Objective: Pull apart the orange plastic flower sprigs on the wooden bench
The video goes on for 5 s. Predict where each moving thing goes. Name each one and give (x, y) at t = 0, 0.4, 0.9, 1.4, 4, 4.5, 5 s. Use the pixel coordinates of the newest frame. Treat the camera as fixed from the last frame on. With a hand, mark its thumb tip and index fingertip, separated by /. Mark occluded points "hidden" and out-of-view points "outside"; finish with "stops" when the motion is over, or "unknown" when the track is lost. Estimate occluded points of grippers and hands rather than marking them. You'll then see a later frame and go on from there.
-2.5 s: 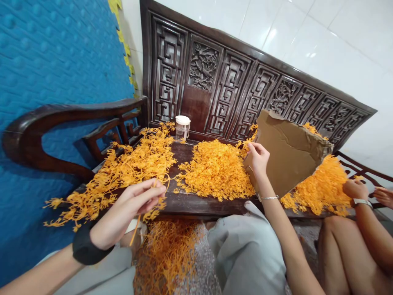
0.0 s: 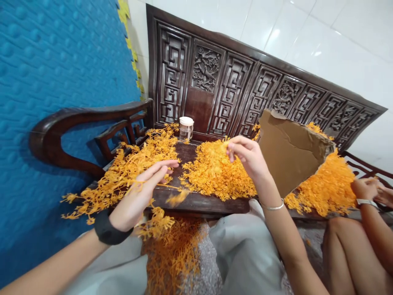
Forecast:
orange plastic flower sprig: (157, 209) (167, 202) (168, 208) (128, 212) (130, 201) (134, 197) (141, 201)
left hand: (171, 167)/(179, 164) (192, 187)/(192, 184) (191, 189)/(188, 199) (151, 186)/(151, 194) (146, 185)/(144, 193) (147, 182)/(148, 188) (154, 184)/(152, 189)
right hand: (229, 146)/(228, 149) (195, 177)/(196, 178) (203, 168)/(203, 171) (240, 157)/(241, 156) unknown

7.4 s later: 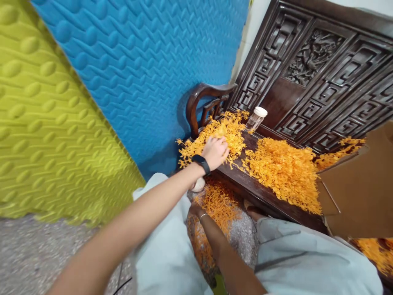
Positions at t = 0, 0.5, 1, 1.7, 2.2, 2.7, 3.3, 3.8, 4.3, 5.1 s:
orange plastic flower sprig: (226, 154) (252, 160) (272, 164) (259, 175) (257, 167) (257, 168) (256, 167) (259, 169) (261, 163) (266, 165)
left hand: (229, 150)/(226, 152) (253, 165)/(253, 163) (274, 167)/(273, 165) (270, 168)/(264, 172) (274, 163)/(262, 168) (274, 165)/(263, 170) (274, 166)/(264, 171) (279, 164)/(267, 170) (284, 160)/(273, 167) (290, 170)/(278, 174)

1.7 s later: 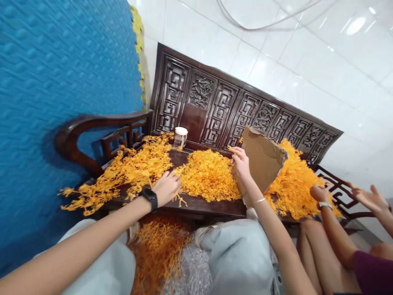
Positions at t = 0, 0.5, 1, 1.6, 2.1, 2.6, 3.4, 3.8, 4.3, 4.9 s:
orange plastic flower sprig: (173, 195) (165, 189) (166, 190) (164, 190) (165, 191) (164, 185) (166, 186) (163, 199) (158, 196) (152, 192)
left hand: (181, 184)/(179, 189) (180, 179)/(173, 187) (180, 181)/(175, 188) (181, 182)/(176, 189) (182, 179)/(177, 188) (183, 174)/(179, 183) (187, 181)/(181, 188) (187, 182)/(174, 189) unknown
right hand: (233, 156)/(229, 153) (226, 161)/(222, 161) (224, 165)/(219, 165) (219, 164)/(222, 164) (224, 159)/(228, 159) (218, 162)/(221, 161) (190, 187)/(190, 185) (194, 184)/(197, 184) (223, 166)/(223, 166) (217, 162)/(218, 161)

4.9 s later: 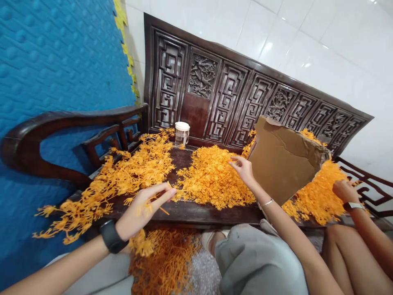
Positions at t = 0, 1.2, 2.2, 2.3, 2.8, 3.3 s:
orange plastic flower sprig: (144, 220) (158, 226) (154, 231) (159, 219) (168, 216) (167, 219)
left hand: (177, 191)/(170, 204) (187, 205)/(188, 211) (184, 205)/(185, 204) (185, 200)/(190, 197) (185, 187)/(193, 178) (185, 186)/(191, 175)
right hand: (228, 162)/(229, 160) (195, 202)/(195, 204) (232, 162)/(234, 163) (232, 162)/(233, 163) (226, 160)/(226, 161) (230, 162)/(228, 160)

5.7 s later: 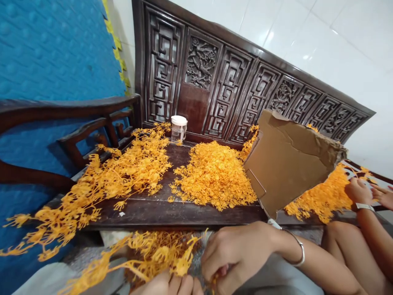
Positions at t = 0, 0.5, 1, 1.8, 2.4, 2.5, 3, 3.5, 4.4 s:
orange plastic flower sprig: hidden hidden (170, 247) (163, 215) (153, 231) (155, 230) (165, 232) (167, 223) (161, 240)
right hand: outside/(229, 290) (236, 235)/(241, 239) (237, 161)/(236, 161) (230, 158)/(230, 159) (213, 207)/(210, 206) (219, 226)/(210, 219) (200, 222)/(195, 210) (171, 228)/(176, 218) (206, 212)/(206, 205)

